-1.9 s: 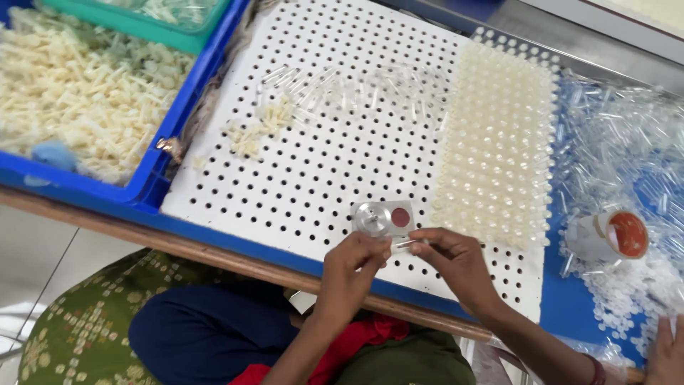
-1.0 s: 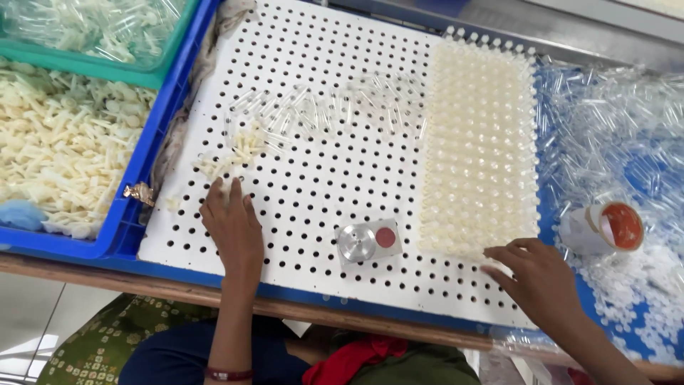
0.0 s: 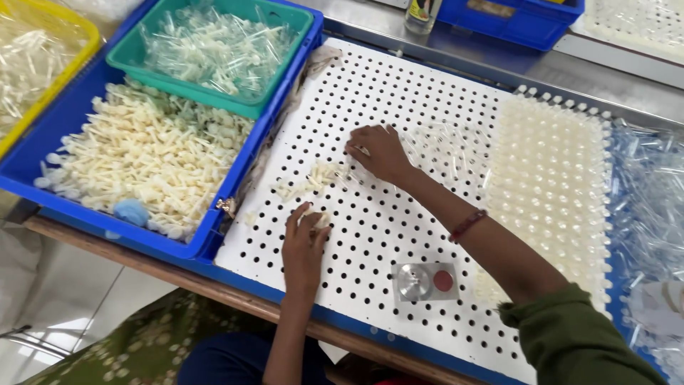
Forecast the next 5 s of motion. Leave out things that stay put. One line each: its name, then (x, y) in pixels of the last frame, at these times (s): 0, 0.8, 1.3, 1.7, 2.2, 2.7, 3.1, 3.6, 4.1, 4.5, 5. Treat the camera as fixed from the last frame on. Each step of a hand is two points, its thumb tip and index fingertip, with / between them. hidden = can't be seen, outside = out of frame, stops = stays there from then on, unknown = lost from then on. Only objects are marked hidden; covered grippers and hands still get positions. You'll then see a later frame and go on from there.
bunch of clear plastic tubes: (374, 155) (419, 196) stops
clear plastic tube: hidden hidden (455, 234) (448, 278) (451, 295) (559, 321) (574, 328) hidden hidden hidden hidden
cream plastic applicator: hidden hidden (310, 209) (352, 267) (436, 298) (555, 319) (573, 324) hidden hidden hidden hidden
clear plastic tube: hidden hidden hidden hidden hidden hidden hidden (418, 259) (452, 277) (445, 284) (449, 290)
cream plastic applicator: hidden hidden hidden hidden hidden hidden hidden (327, 206) (347, 269) (380, 287) (432, 292)
left hand: (326, 230)/(320, 217) (328, 231)/(323, 217) (321, 230)/(319, 217) (356, 280)/(356, 273) (433, 304)/(434, 288) (430, 295)/(428, 265) (351, 219)/(335, 189) (320, 229)/(334, 204) (336, 284)/(345, 265) (373, 301)/(377, 288) (431, 303)/(431, 286)
right hand: (350, 151)/(352, 147) (344, 185)/(347, 178) (457, 246)/(461, 235) (451, 288)/(444, 270) (472, 303)/(463, 287) (558, 331)/(563, 313) (574, 332)/(583, 320) (422, 263)/(420, 259) (458, 288)/(451, 268) (452, 295)/(444, 275) (469, 298)/(461, 281)

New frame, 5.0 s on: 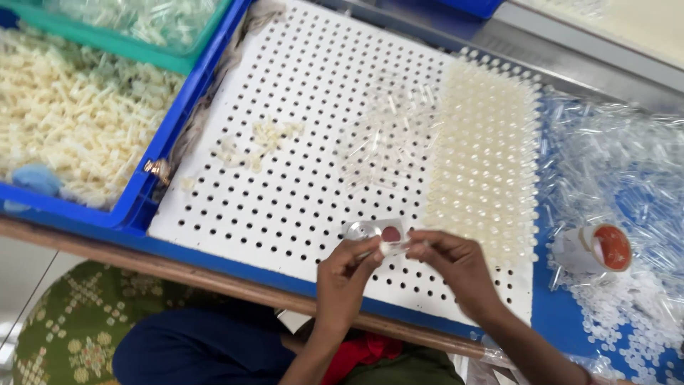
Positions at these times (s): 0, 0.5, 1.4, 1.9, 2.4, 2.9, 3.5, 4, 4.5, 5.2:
clear plastic tube: (400, 246) (413, 295) (502, 263) (394, 297) (395, 280) (399, 246) (401, 249) (413, 277) (493, 257) hidden
cream plastic applicator: (384, 248) (405, 294) (412, 287) (374, 308) hidden hidden hidden hidden hidden hidden
cream plastic applicator: hidden hidden hidden hidden hidden hidden (355, 269) (397, 279) (492, 254) hidden
left hand: (383, 259)/(383, 243) (392, 311)/(401, 292) (403, 307)/(411, 289) (364, 315)/(371, 313) (155, 10)/outside (245, 173)/(248, 162) (347, 279)/(346, 268) (388, 289)/(391, 278) (321, 263)/(323, 248) (316, 179)/(325, 154)
right hand: (418, 251)/(411, 237) (424, 297)/(416, 287) (499, 271)/(506, 257) (405, 296)/(393, 293) (402, 280)/(392, 276) (409, 254)/(404, 237) (408, 260)/(405, 244) (416, 279)/(409, 267) (489, 263)/(496, 253) (362, 191)/(357, 184)

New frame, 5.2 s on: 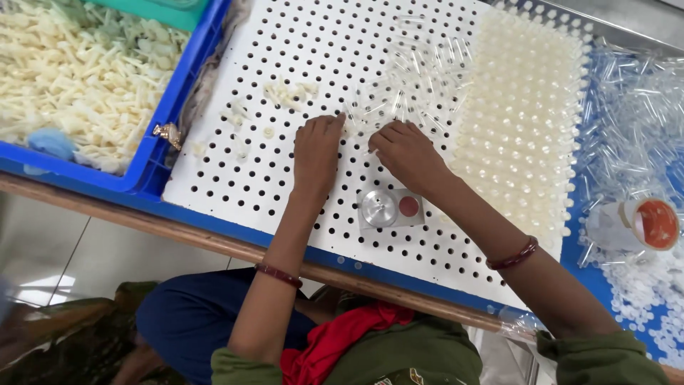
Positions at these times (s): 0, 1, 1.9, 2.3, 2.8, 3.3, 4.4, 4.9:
clear plastic tube: (373, 151) (437, 203) (575, 261) hidden hidden hidden hidden hidden
cream plastic applicator: (346, 124) (377, 224) (571, 259) hidden hidden hidden hidden hidden
clear plastic tube: hidden hidden hidden hidden (434, 180) (415, 210) (462, 227) hidden
cream plastic applicator: hidden hidden hidden hidden (284, 91) (346, 203) (457, 227) hidden
left hand: (330, 141)/(340, 114) (377, 234)/(378, 222) (368, 229)/(370, 214) (320, 194)/(319, 177) (287, 115)/(293, 98) (341, 209)/(342, 199) (362, 203)/(361, 180) (281, 163)/(259, 139)
right hand: (379, 155)/(374, 147) (435, 217)/(431, 200) (570, 263)/(580, 254) (435, 189)/(433, 173) (434, 189)/(432, 169) (420, 224)/(415, 203) (463, 231)/(469, 219) (431, 189)/(432, 177)

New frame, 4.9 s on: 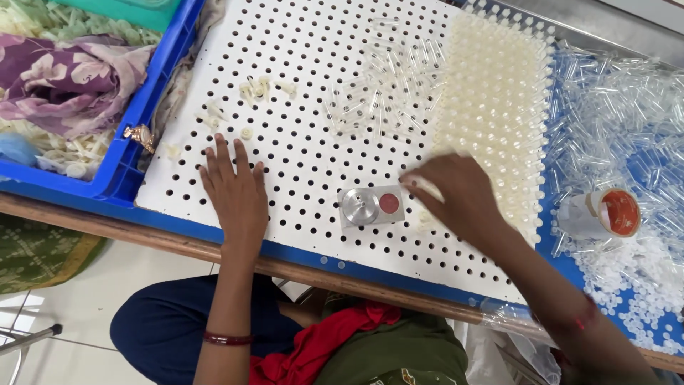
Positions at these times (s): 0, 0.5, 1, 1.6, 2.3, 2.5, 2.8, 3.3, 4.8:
clear plastic tube: hidden (384, 146) (400, 204) (403, 219) (443, 232) hidden hidden hidden hidden
cream plastic applicator: hidden (268, 169) (319, 208) (383, 223) (441, 230) hidden hidden hidden hidden
clear plastic tube: hidden hidden hidden hidden hidden hidden (413, 155) (402, 200) (423, 246)
cream plastic applicator: hidden hidden hidden hidden hidden hidden hidden (254, 153) (407, 245)
left hand: (259, 166)/(236, 142) (283, 171)/(259, 161) (316, 225)/(320, 212) (377, 230)/(381, 217) (310, 210)/(310, 193) (295, 215)/(295, 199) (264, 191)/(262, 174) (264, 151)/(247, 142) (257, 135)/(200, 103)
right hand: (407, 187)/(408, 175) (384, 157)/(378, 122) (404, 215)/(399, 194) (415, 224)/(414, 209) (448, 236)/(449, 222) (427, 191)/(433, 182) (414, 169)/(406, 136) (409, 211)/(402, 191) (441, 251)/(437, 237)

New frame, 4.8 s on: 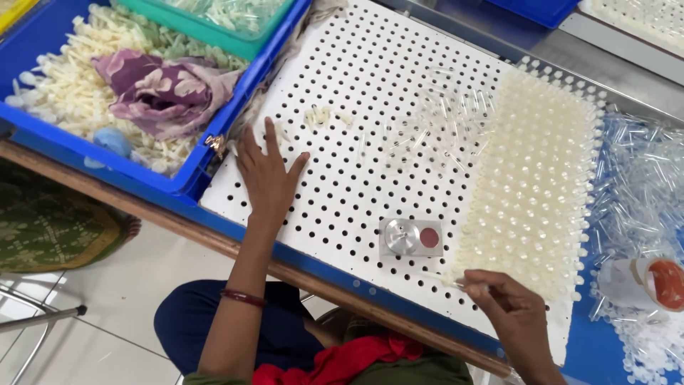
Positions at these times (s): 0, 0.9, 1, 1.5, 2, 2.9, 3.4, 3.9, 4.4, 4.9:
clear plastic tube: (454, 281) (510, 283) (498, 280) hidden hidden hidden hidden hidden hidden hidden
cream plastic applicator: (438, 278) (506, 280) (495, 277) hidden hidden hidden hidden hidden hidden hidden
clear plastic tube: hidden hidden hidden (421, 155) (444, 224) (438, 243) (531, 287) hidden hidden hidden
cream plastic applicator: hidden hidden hidden (332, 159) (335, 179) (420, 240) (528, 284) hidden hidden hidden
cream plastic applicator: hidden hidden hidden hidden hidden (345, 171) (348, 173) (345, 173) (341, 210) (355, 227)
left hand: (308, 155)/(264, 120) (356, 120)/(350, 114) (356, 113)/(350, 113) (340, 169)/(341, 158) (335, 190)/(335, 158) (408, 234)/(413, 225) (347, 198)/(356, 169) (334, 193)/(347, 166) (337, 230)/(341, 219) (331, 255)/(333, 253)
right hand: (473, 289)/(470, 275) (516, 290)/(519, 280) (502, 287)/(504, 274) (427, 169)/(422, 157) (443, 233)/(445, 209) (447, 245)/(447, 228) (527, 300)/(534, 285) (469, 237)/(475, 216) (450, 184)/(453, 173) (459, 176)/(458, 166)

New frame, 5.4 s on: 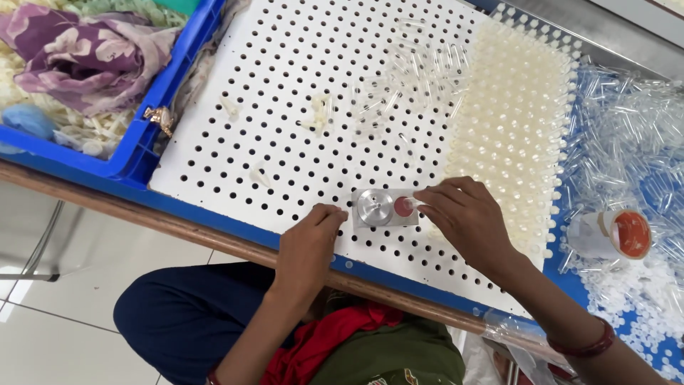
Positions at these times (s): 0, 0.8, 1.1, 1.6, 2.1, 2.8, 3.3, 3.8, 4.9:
purple floral cloth: (90, 62) (90, 62) (90, 62) (90, 62) (90, 62) (90, 62) (90, 62) (90, 62) outside
clear plastic tube: (413, 202) (410, 217) (497, 231) hidden hidden hidden hidden hidden hidden
cream plastic applicator: (345, 215) (395, 221) (495, 232) hidden hidden hidden hidden hidden hidden
clear plastic tube: hidden hidden hidden hidden (427, 117) (423, 198) (422, 200) (395, 217) (409, 231)
cream plastic applicator: (259, 175) (259, 175) (259, 175) (275, 170) (292, 189) (314, 195) (359, 216) (375, 228) (389, 232)
left hand: (332, 231)/(343, 216) (391, 222)/(399, 212) (333, 197)/(311, 174) (258, 194)/(263, 161) (291, 197)/(289, 187) (303, 213)/(309, 204) (366, 225)/(366, 210) (371, 233)/(378, 216) outside
right hand: (423, 213)/(419, 195) (421, 225)/(419, 211) (500, 239)/(503, 226) (504, 212)/(509, 196) (437, 131)/(426, 113) (423, 207)/(423, 186) (423, 216)/(422, 200) (402, 223)/(398, 210) (420, 237)/(415, 225)

